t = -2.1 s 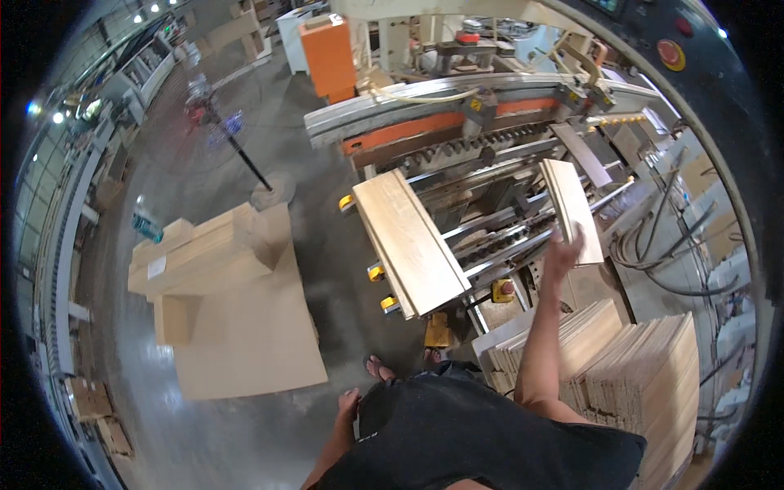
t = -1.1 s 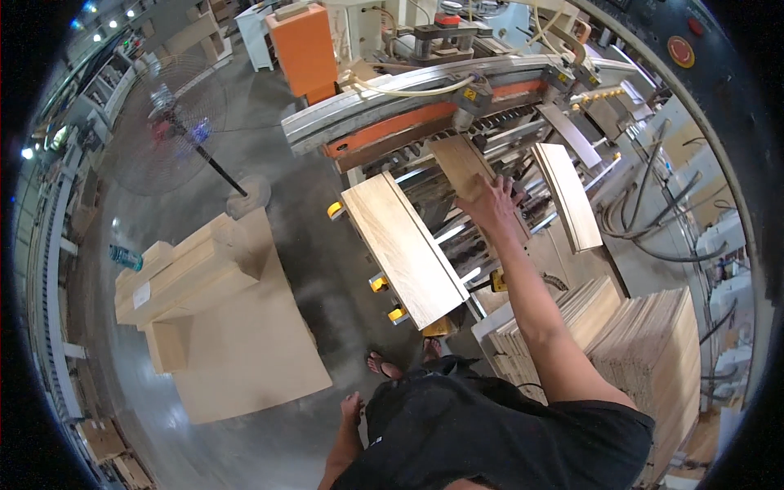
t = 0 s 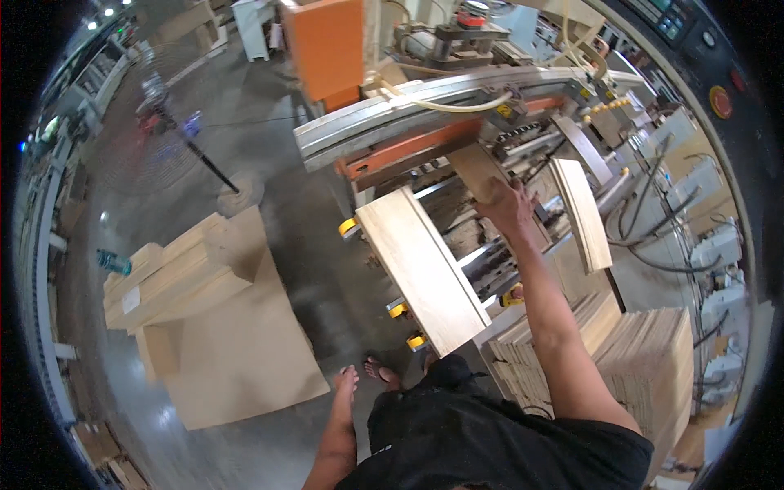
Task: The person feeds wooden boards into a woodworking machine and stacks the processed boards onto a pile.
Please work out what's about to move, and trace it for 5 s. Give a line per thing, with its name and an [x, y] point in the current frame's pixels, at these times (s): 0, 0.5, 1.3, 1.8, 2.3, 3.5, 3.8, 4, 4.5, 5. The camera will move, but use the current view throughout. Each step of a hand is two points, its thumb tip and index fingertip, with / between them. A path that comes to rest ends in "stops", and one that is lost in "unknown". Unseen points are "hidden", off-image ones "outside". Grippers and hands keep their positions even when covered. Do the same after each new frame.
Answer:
light wooden board: [499, 197] [495, 192] [492, 195] [509, 235] [561, 259] [495, 204] [497, 197] stops
left hand: [352, 366]/[353, 368] [354, 403]/[357, 409] [359, 326]/[353, 320] [506, 296]/[518, 267] [571, 297]/[582, 273] [373, 428]/[373, 430] [364, 397]/[367, 400] [354, 363]/[355, 363] [356, 369]/[357, 370] [351, 380]/[353, 382]
right hand: [476, 211]/[492, 179] [490, 221]/[504, 194] [503, 255]/[528, 224] [522, 296]/[548, 265] [566, 316]/[613, 265] [485, 219]/[504, 189] [481, 208]/[499, 179] [480, 204]/[497, 177] [481, 204]/[499, 175] [475, 205]/[494, 171]

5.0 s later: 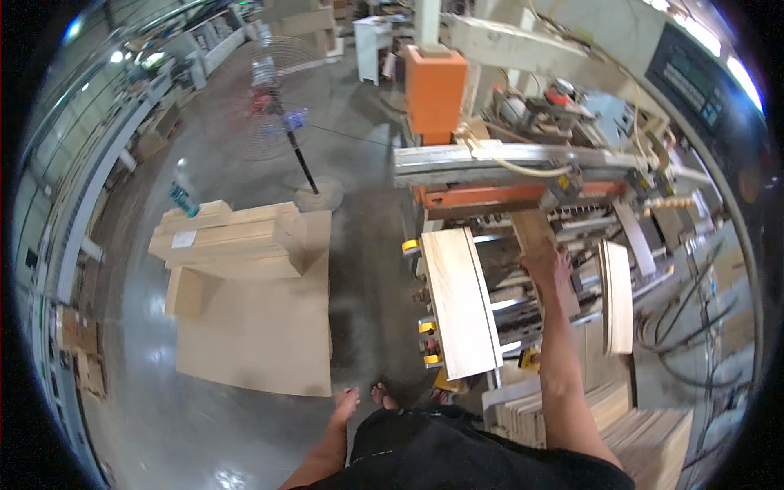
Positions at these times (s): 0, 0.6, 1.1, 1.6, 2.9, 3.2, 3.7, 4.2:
light wooden board: [545, 261] [545, 263] [542, 262] [560, 277] [620, 294] stops
light wooden board: [461, 301] [461, 301] [461, 301] [461, 301] [461, 301] [458, 301] [531, 273] [543, 261]
left hand: [357, 388]/[357, 390] [373, 422]/[368, 422] [377, 400]/[378, 400] [367, 420]/[366, 424] [364, 429]/[362, 428] [368, 409]/[370, 411] [365, 421]/[363, 421] [363, 389]/[362, 391]
right hand: [522, 262]/[546, 237] [529, 309]/[552, 287] [536, 315]/[553, 290] [582, 331]/[586, 330] [576, 306]/[594, 300] [442, 317]/[469, 291] [511, 289]/[538, 262] [528, 275]/[547, 249]

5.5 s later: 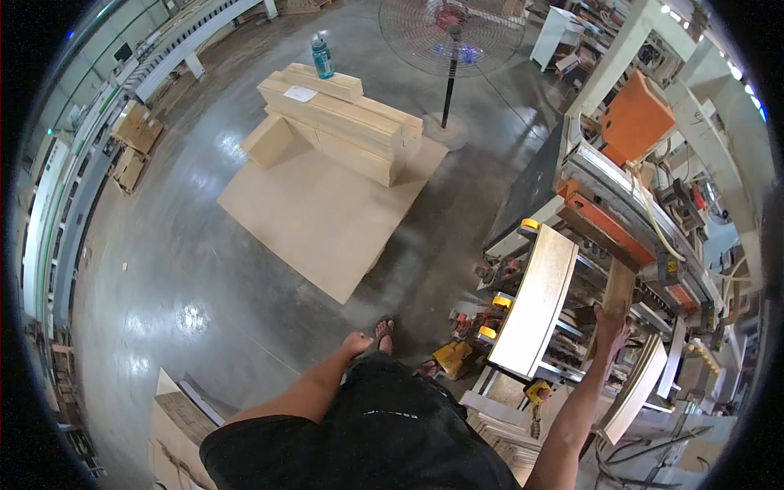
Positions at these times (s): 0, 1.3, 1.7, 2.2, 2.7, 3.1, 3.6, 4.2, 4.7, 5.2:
light wooden board: [614, 306] [603, 329] [589, 373] [636, 358] [598, 324] [607, 324] stops
left hand: [372, 338]/[364, 340] [548, 352]/[565, 334] [574, 404]/[593, 402] [625, 373]/[620, 368] [429, 286]/[432, 282] [390, 325]/[389, 328] [398, 309]/[395, 311] [390, 312]/[387, 313] [362, 328]/[357, 332] [397, 325]/[395, 326]
right hand: [598, 310]/[625, 304] [571, 370]/[596, 378] [563, 427]/[604, 436] [588, 376]/[638, 380] [578, 325]/[611, 316] [594, 316]/[624, 312] [598, 307]/[626, 304] [596, 306]/[622, 302] [579, 338]/[607, 340] [576, 361]/[604, 355]

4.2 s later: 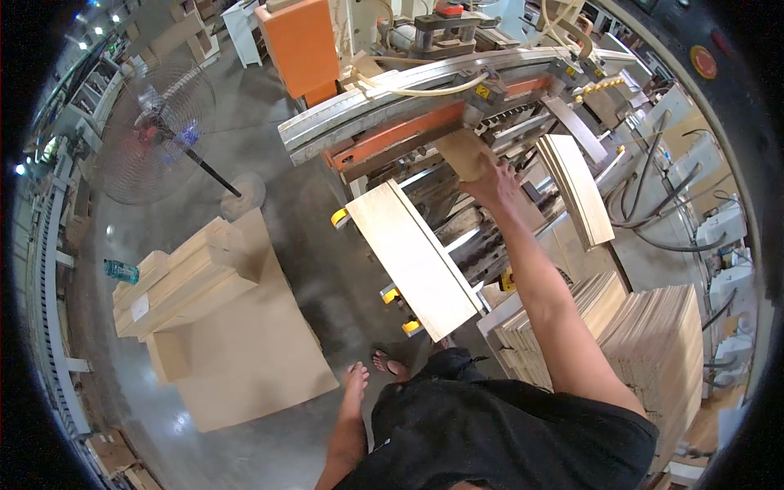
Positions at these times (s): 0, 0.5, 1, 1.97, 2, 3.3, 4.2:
light wooden board: [490, 183] [488, 180] [487, 182] [548, 220] [556, 215] [583, 186] [583, 186]
light wooden board: [413, 258] [413, 258] [413, 258] [413, 258] [413, 258] [413, 258] [490, 183]
left hand: [360, 364]/[360, 365] [362, 393]/[365, 398] [374, 366]/[375, 366] [377, 388]/[375, 393] [376, 385]/[376, 390] [374, 380]/[376, 382] [353, 372]/[354, 374]
right hand: [466, 187]/[482, 156] [483, 227]/[507, 197] [504, 240]/[518, 209] [603, 250]/[590, 246] [611, 254]/[597, 247] [384, 272]/[400, 239] [470, 192]/[477, 165]

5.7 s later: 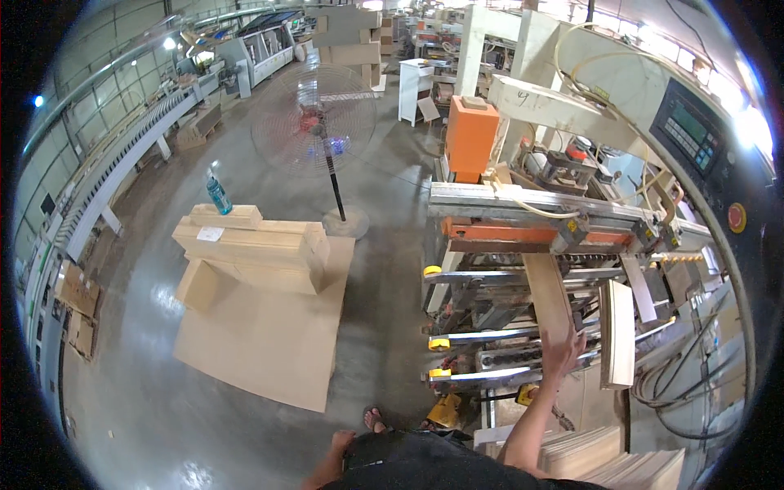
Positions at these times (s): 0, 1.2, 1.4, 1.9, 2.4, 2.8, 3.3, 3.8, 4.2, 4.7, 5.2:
light wooden board: [552, 303] [534, 328] [523, 349] [592, 345] [534, 308] [534, 315] [549, 304] stops
left hand: [356, 435]/[355, 433] [484, 363]/[485, 332] [493, 378]/[516, 351] [564, 361]/[573, 343] [451, 338]/[456, 332] [331, 372]/[333, 373] [387, 401]/[386, 403] [350, 404]/[348, 407] [384, 380]/[384, 383] [435, 316]/[435, 312] [487, 341]/[469, 331]
right hand: [543, 333]/[570, 322] [519, 382]/[550, 370] [516, 410]/[548, 392] [545, 397]/[604, 370] [517, 343]/[549, 312] [519, 322]/[539, 302] [530, 298]/[550, 281] [531, 296]/[548, 276] [530, 298]/[547, 280] [523, 293]/[544, 277] [530, 329]/[547, 320]

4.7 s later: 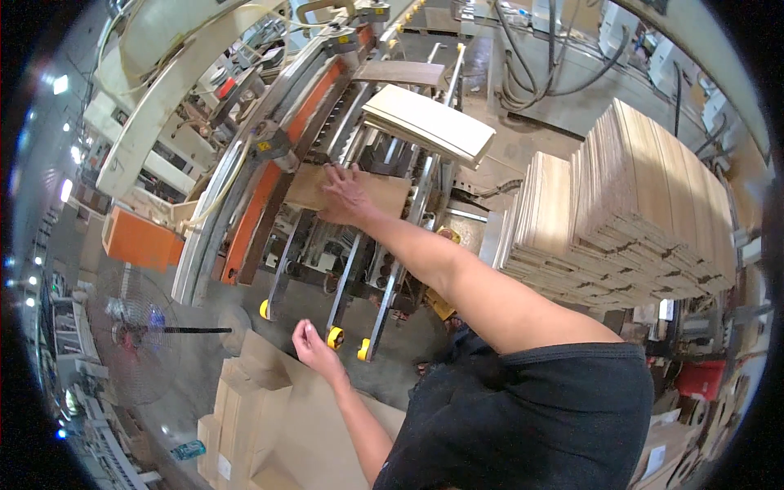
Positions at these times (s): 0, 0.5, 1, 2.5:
light wooden board: [349, 192] [352, 193] [348, 193] [426, 116]
left hand: [309, 327]/[307, 323] [355, 283]/[339, 296] stops
right hand: [326, 216]/[320, 185] [361, 231]/[361, 207] [372, 231]/[360, 206] [480, 120]/[472, 121]

